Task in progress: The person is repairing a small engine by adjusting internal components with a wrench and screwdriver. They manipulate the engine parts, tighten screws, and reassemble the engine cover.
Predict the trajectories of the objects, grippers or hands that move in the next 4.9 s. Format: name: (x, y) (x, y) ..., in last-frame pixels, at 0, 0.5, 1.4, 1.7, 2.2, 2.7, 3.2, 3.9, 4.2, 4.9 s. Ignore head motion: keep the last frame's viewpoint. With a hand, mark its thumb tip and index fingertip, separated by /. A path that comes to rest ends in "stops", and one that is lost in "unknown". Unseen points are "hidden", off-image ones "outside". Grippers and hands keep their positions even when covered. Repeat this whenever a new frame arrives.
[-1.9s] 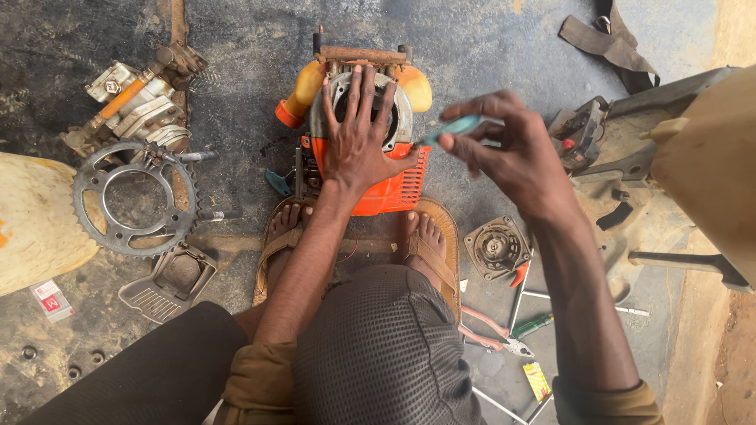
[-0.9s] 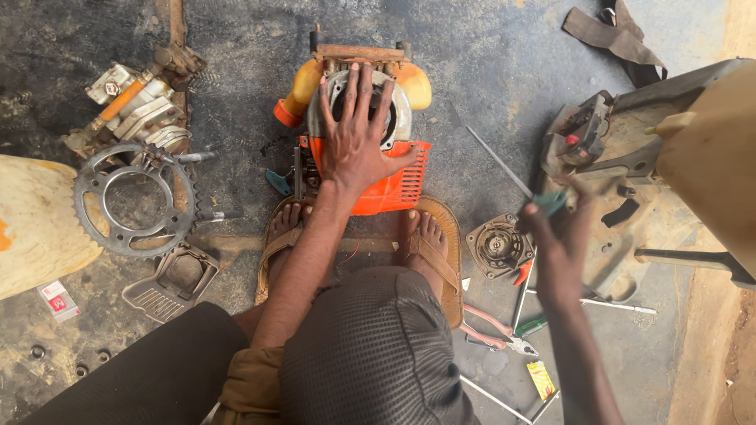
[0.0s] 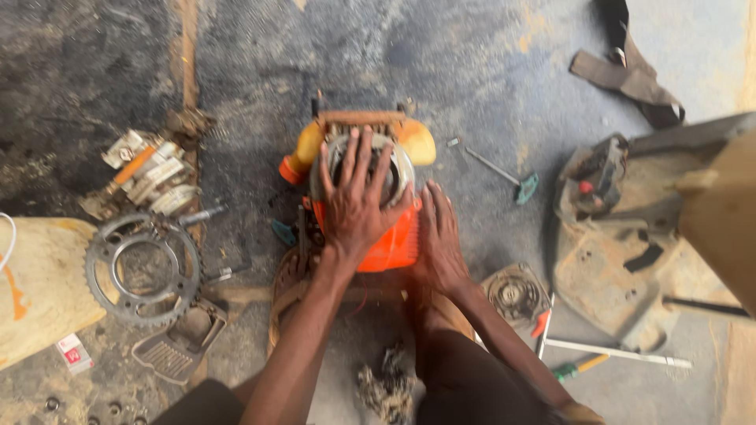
small engine with orange cover: (363, 189) (363, 181) (363, 153) (362, 146) (374, 138) (381, 137) (379, 140) (378, 143) (373, 145) (374, 149)
small metal screw: (454, 142) (454, 142) (454, 142) (454, 142) hidden hidden hidden (465, 133) (451, 127) (434, 154)
left hand: (410, 186)/(387, 144) (422, 192)/(393, 137) (363, 257)/(357, 145) (370, 245)/(370, 126) (382, 242)/(380, 117) (392, 234)/(393, 108) (390, 237)/(397, 116) (393, 245)/(384, 127) (395, 245)/(386, 133) (400, 248)/(390, 141)
right hand: (398, 251)/(426, 186) (409, 250)/(419, 185) (390, 239)/(411, 152) (402, 233)/(419, 142) (388, 77)/(384, 65) (396, 73)/(392, 72) (401, 76)/(395, 77) (461, 134)/(468, 129) (453, 130)/(455, 121) (443, 157)/(440, 147)

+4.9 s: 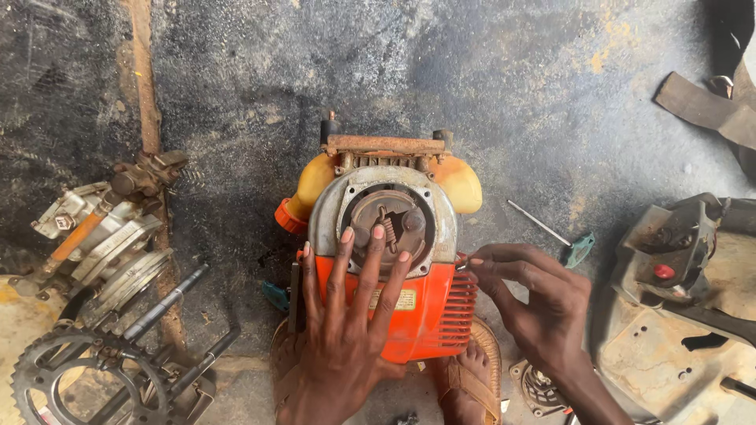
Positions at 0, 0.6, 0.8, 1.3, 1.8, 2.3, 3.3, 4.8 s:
right hand: (477, 274)/(475, 266) (473, 275)/(469, 266) (469, 281)/(478, 267) (481, 288)/(464, 261) (465, 278)/(474, 267) (447, 265)/(481, 282) (454, 260)/(485, 281) (470, 277)/(473, 269)

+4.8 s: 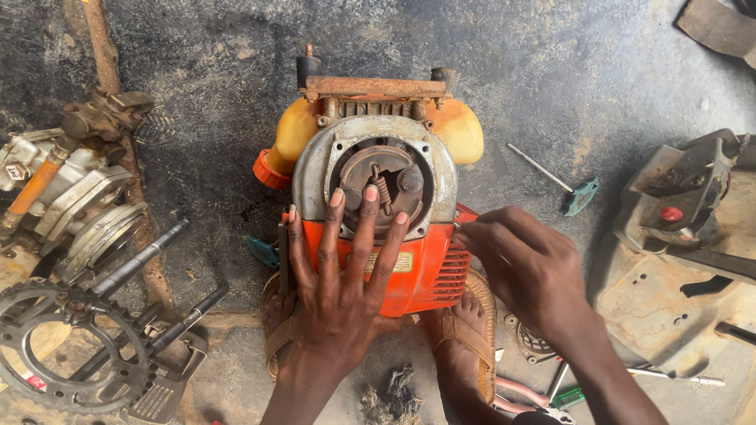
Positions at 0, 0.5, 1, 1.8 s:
small metal screw: (456, 228) (489, 217) (523, 206) (463, 231)
left hand: (410, 324)/(402, 221) (411, 326)/(400, 221) (409, 322)/(401, 223) (414, 328)/(407, 237)
right hand: (460, 239)/(465, 231) (443, 245)/(472, 228) (554, 225)/(548, 214) (457, 247)/(457, 213)

